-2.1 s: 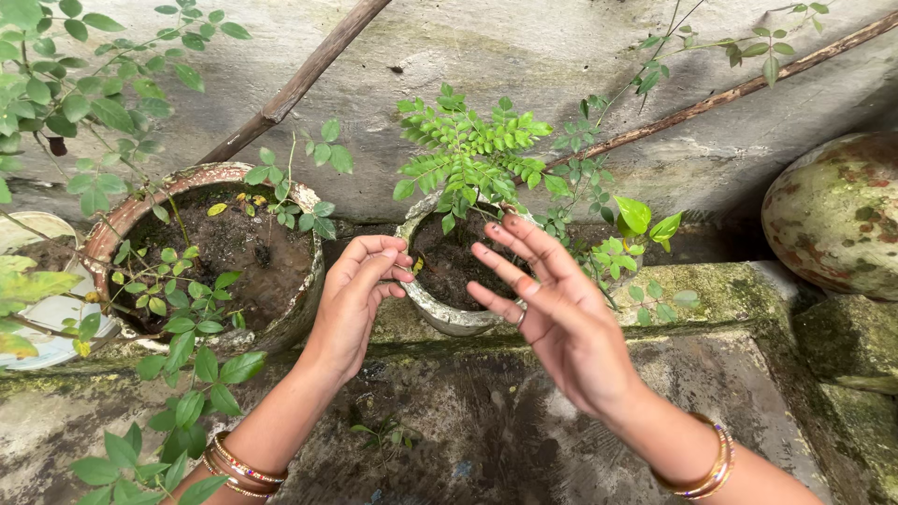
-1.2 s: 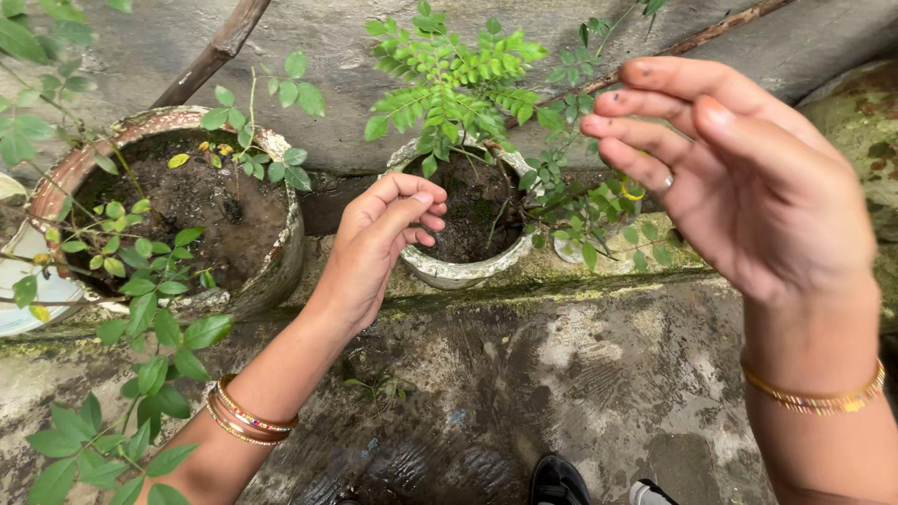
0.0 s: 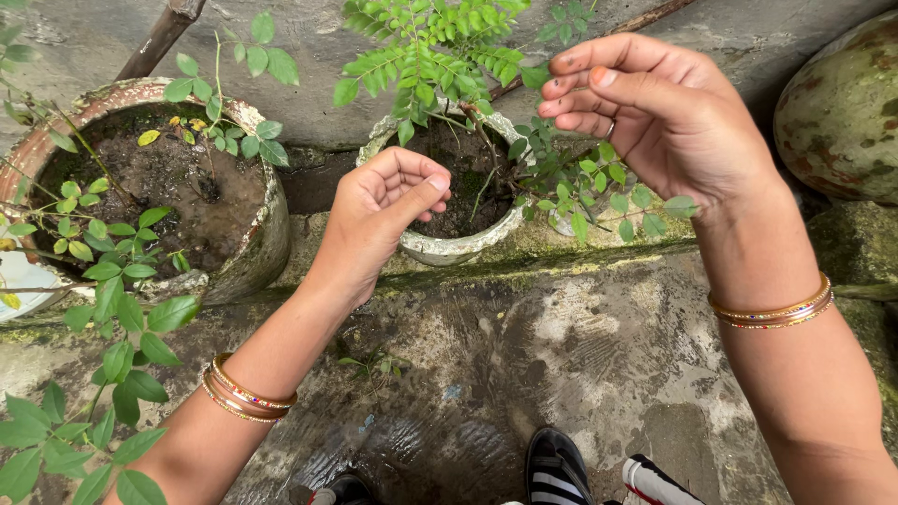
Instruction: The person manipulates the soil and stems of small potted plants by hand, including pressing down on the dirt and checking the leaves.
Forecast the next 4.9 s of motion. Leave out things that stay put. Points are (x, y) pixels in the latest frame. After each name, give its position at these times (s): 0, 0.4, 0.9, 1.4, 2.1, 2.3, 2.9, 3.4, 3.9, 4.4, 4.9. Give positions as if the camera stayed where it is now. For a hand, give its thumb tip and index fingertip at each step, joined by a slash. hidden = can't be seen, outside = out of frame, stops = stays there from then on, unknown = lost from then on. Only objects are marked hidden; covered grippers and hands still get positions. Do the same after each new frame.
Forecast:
left hand: (440, 179)/(443, 181) (460, 200)/(477, 204) (550, 234)/(558, 198) (555, 238)/(569, 194) (532, 228)/(545, 160) (536, 220)/(555, 166) (539, 223)/(553, 181) (533, 219)/(550, 183) (537, 215)/(553, 193) (531, 216)/(551, 194) (521, 215)/(549, 191)
right hand: (604, 73)/(569, 63) (654, 80)/(634, 74) (682, 167)/(671, 150) (659, 187)/(651, 168) (647, 192)/(638, 158) (648, 193)/(631, 157) (639, 205)/(632, 175) (625, 205)/(628, 183) (619, 204)/(621, 183) (602, 208)/(606, 187) (594, 193)/(596, 191)

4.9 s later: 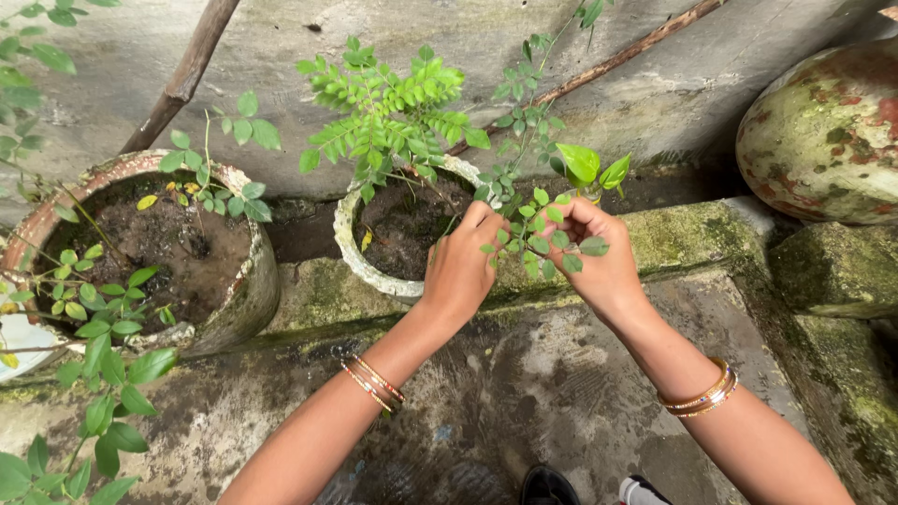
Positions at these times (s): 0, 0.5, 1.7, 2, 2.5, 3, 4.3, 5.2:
small dry brown twig: hidden hidden hidden hidden (484, 234) (478, 234) (472, 221) (466, 227)
left hand: (481, 254)/(502, 231) (488, 257)/(503, 231) (478, 247)/(477, 238) (477, 251)/(475, 240) (476, 245)/(467, 242) (477, 245)/(468, 247) (462, 226)/(467, 230) (458, 235)/(442, 242)
right hand: (544, 231)/(545, 228) (544, 245)/(547, 235) (514, 257)/(520, 247) (512, 266)/(522, 256) (509, 257)/(504, 232) (496, 253)/(491, 237) (492, 263)/(482, 217) (492, 264)/(483, 224)

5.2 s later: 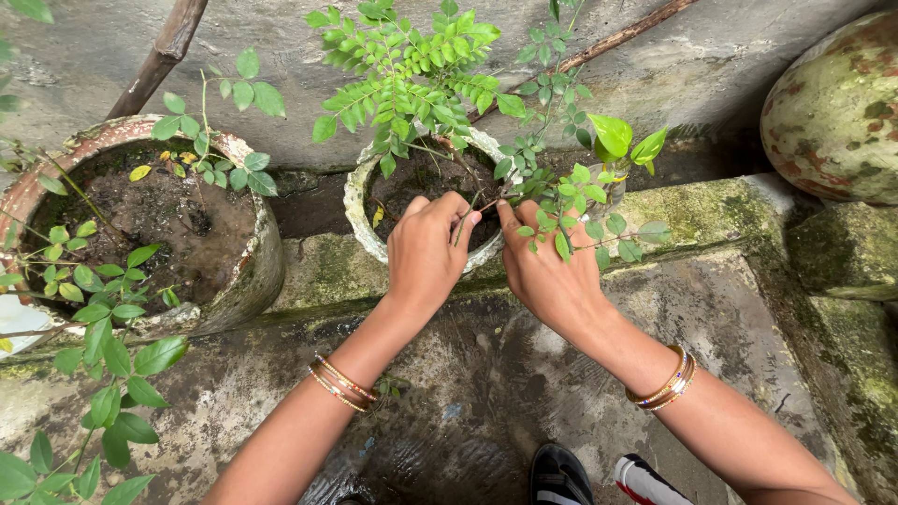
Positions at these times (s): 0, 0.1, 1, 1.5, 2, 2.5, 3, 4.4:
small dry brown twig: (487, 206) (487, 207) (478, 221) (487, 228) (450, 276) (381, 328) (348, 385) hidden
left hand: (478, 215)/(461, 222) (478, 216)/(462, 225) (459, 224)/(453, 234) (471, 235)/(461, 238) (438, 282)/(432, 274) (368, 339)/(365, 328) (339, 398)/(340, 386) (415, 296)/(415, 288)
right hand: (514, 246)/(506, 203) (515, 245)/(507, 202) (526, 242)/(520, 210) (518, 237)/(515, 218) (469, 277)/(476, 268) (395, 333)/(396, 327) (375, 369)/(358, 371) (441, 301)/(429, 288)

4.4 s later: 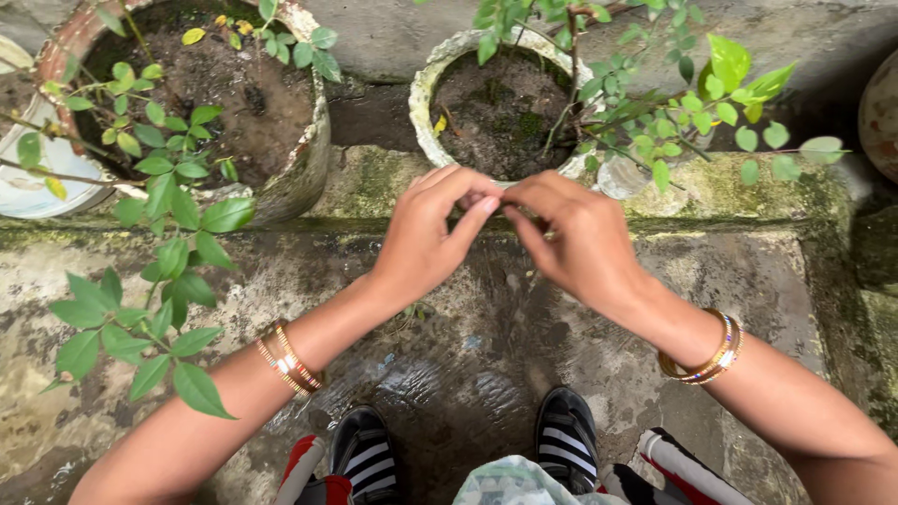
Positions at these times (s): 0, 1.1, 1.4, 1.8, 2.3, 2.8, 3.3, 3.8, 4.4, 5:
left hand: (492, 203)/(493, 195) (561, 156)/(577, 133) (557, 158)/(573, 133) (554, 158)/(570, 136) (556, 158)/(570, 138) (552, 163)/(562, 141) (542, 154)/(549, 136) (548, 156)/(552, 142) (557, 143)/(557, 134) (565, 135)/(557, 131)
right hand: (516, 214)/(506, 198) (582, 187)/(608, 136) (570, 196)/(599, 127) (563, 181)/(594, 109) (568, 180)/(582, 114) (566, 171)/(572, 134) (563, 168)/(566, 145) (571, 178)/(589, 126) (574, 176)/(574, 140) (588, 176)/(587, 132)

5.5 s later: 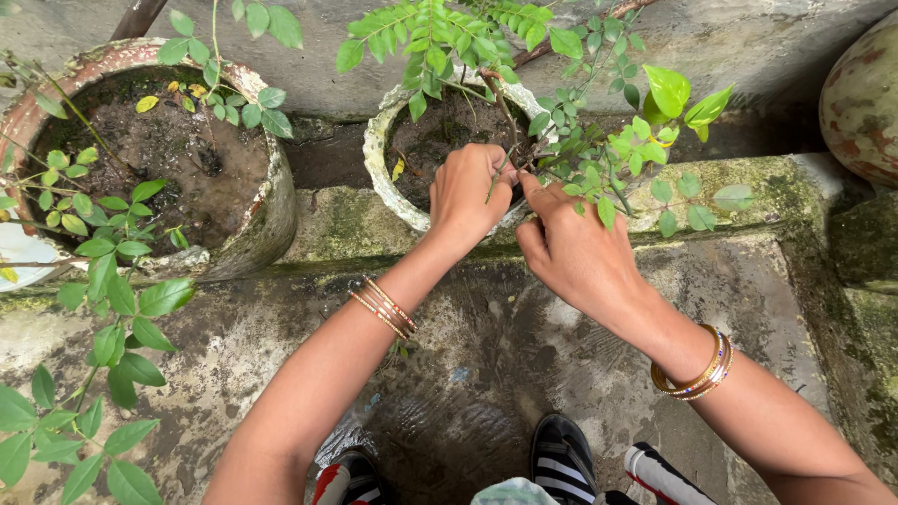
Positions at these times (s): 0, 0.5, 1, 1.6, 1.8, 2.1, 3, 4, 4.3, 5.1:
left hand: (505, 177)/(502, 178) (516, 174)/(519, 180) (518, 179)/(511, 184) (518, 174)/(515, 182) (519, 178)/(512, 183) (515, 177)/(509, 179) (517, 175)/(517, 185) (517, 176)/(513, 176) (519, 177)/(514, 174) (525, 186)/(511, 188)

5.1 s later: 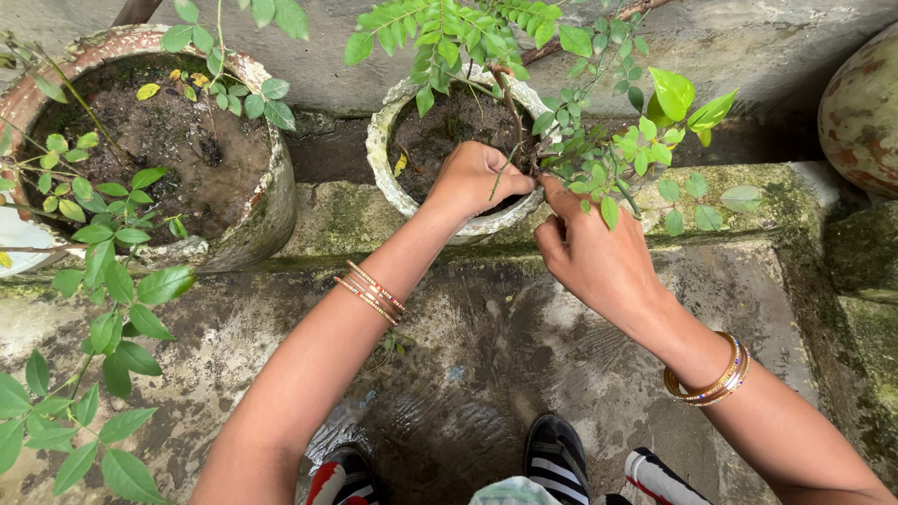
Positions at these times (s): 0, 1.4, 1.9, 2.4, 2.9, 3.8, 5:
left hand: (527, 186)/(513, 188) (518, 172)/(508, 174) (514, 175)/(507, 184) (519, 180)/(513, 172) (517, 179)/(512, 171) (511, 176)/(512, 174) (508, 179)/(504, 178)
right hand: (552, 226)/(548, 176) (548, 223)/(544, 175) (547, 224)/(541, 175) (546, 219)/(556, 155) (534, 204)/(548, 157) (527, 202)/(542, 159) (519, 196)/(525, 152)

